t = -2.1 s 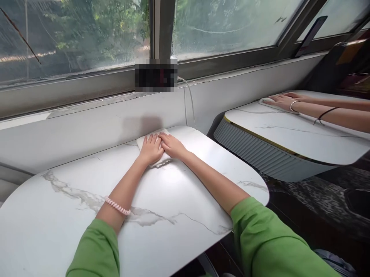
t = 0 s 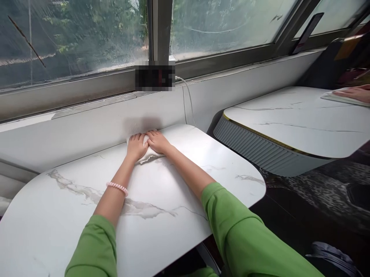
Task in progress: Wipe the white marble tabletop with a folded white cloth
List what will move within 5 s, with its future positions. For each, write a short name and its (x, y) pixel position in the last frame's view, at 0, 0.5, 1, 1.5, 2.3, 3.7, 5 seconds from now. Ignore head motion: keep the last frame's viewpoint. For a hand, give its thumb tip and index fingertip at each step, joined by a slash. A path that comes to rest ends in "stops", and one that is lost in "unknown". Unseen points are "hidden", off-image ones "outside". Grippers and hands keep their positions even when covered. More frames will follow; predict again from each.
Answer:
folded white cloth: (147, 148) (156, 181) (155, 238) (121, 170) (123, 191) (90, 173) (42, 269)
left hand: (146, 141)/(146, 135) (156, 173)/(153, 159) (162, 229)/(156, 199) (120, 165)/(119, 154) (122, 185)/(122, 170) (86, 169)/(91, 160) (41, 250)/(51, 222)
right hand: (149, 139)/(145, 136) (158, 169)/(153, 157) (158, 222)/(146, 199) (122, 162)/(120, 153) (125, 184)/(123, 169) (87, 172)/(90, 158) (39, 267)/(41, 231)

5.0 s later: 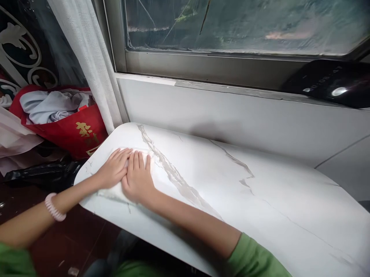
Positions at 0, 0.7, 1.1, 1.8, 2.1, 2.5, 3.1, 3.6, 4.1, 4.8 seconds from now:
folded white cloth: (124, 176) (135, 134) (126, 146) (107, 187) (113, 169) (133, 134) (138, 137) (145, 196) (160, 177) (168, 139)
left hand: (128, 165)/(136, 153) (135, 129)/(139, 125) (128, 140)/(133, 135) (104, 178)/(111, 164) (111, 161)/(117, 150) (136, 129)/(139, 124) (140, 132)/(142, 127) (146, 186)/(153, 167) (162, 163)/(166, 154) (171, 130)/(174, 127)
right hand: (125, 174)/(130, 155) (133, 132)/(139, 123) (123, 145)/(131, 133) unknown

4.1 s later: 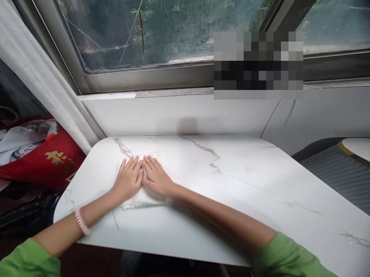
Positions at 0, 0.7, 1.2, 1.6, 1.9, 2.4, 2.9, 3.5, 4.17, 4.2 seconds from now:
folded white cloth: (143, 185) (145, 146) (163, 189) (190, 226) (187, 198) (183, 149) (185, 149) (228, 226) (232, 169) (230, 165)
left hand: (141, 171)/(144, 161) (145, 138)/(148, 134) (165, 176)/(166, 164) (189, 219)/(198, 197) (190, 187)/(193, 171) (186, 143)/(187, 135) (187, 144)/(187, 134) (237, 219)/(233, 191) (241, 164)/(237, 151) (238, 160)/(234, 148)
right hand: (142, 176)/(140, 162) (146, 142)/(145, 135) (166, 183)/(162, 167) (195, 225)/(187, 197) (191, 185)/(189, 167) (185, 139)/(182, 133) (185, 141)/(183, 133) (236, 215)/(226, 185) (242, 162)/(230, 147) (240, 158)/(229, 144)

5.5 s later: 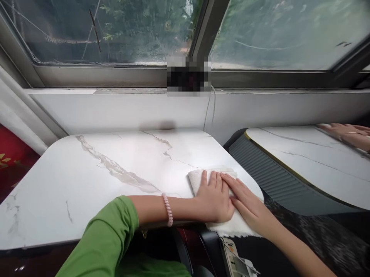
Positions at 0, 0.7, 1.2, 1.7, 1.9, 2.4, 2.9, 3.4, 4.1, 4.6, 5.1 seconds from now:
folded white cloth: (223, 202) (210, 156) (199, 139) (200, 147) (211, 166) (218, 189) (188, 150) (180, 138) (178, 177) (168, 186) (158, 142)
left hand: (233, 201)/(225, 178) (216, 152)/(214, 142) (203, 135)/(201, 128) (206, 143)/(204, 135) (219, 163)/(217, 150) (227, 187)/(224, 170) (192, 145)/(192, 138) (183, 134)/(184, 128) (184, 175)/(187, 162) (175, 182)/(177, 167) (156, 135)/(159, 130)
right hand: (232, 195)/(223, 177) (218, 151)/(209, 140) (205, 134)/(197, 126) (208, 142)/(200, 133) (221, 161)/(212, 148) (228, 184)/(218, 166) (193, 144)/(187, 137) (185, 132)/(180, 127) (186, 172)/(181, 158) (175, 178)/(172, 163) (160, 136)/(158, 129)

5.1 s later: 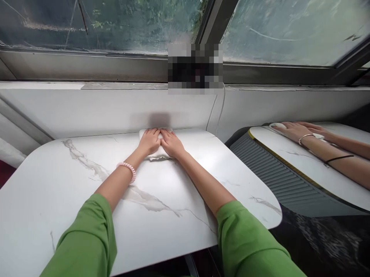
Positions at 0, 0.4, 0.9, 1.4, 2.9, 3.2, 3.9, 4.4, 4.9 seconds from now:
folded white cloth: (160, 145) (159, 144) (160, 200) (150, 222) (129, 234) (123, 222) (106, 151) (101, 189) (59, 271)
left hand: (158, 137)/(161, 131) (159, 136)/(160, 130) (162, 191)/(164, 173) (152, 213)/(156, 188) (121, 224)/(127, 197) (114, 209)/(118, 186) (103, 141)/(108, 135) (95, 179)/(100, 165) (57, 252)/(65, 218)
right hand: (162, 139)/(159, 130) (161, 137)/(159, 129) (164, 194)/(160, 173) (153, 218)/(148, 188) (127, 232)/(125, 199) (120, 205)/(117, 182) (109, 141)/(108, 138) (101, 177)/(101, 164) (52, 255)/(63, 215)

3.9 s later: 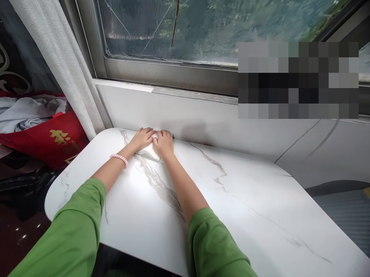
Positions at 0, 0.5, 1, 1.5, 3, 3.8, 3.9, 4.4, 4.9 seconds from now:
folded white cloth: (151, 146) (144, 177) (110, 226) (128, 147) (98, 162) (95, 174) (85, 190) (95, 180) (129, 139)
left hand: (152, 136)/(156, 132) (143, 167)/(147, 157) (110, 211)/(118, 188) (128, 138)/(133, 134) (100, 153)/(105, 146) (94, 165)/(100, 154) (81, 179)/(89, 164) (95, 170)/(102, 157) (131, 132)/(134, 127)
right hand: (157, 138)/(156, 135) (147, 168)/(148, 156) (109, 212)/(116, 186) (128, 139)/(132, 132) (98, 157)/(106, 144) (93, 169)/(101, 153) (80, 187)/(88, 166) (93, 172)/(102, 156) (131, 133)/(135, 126)

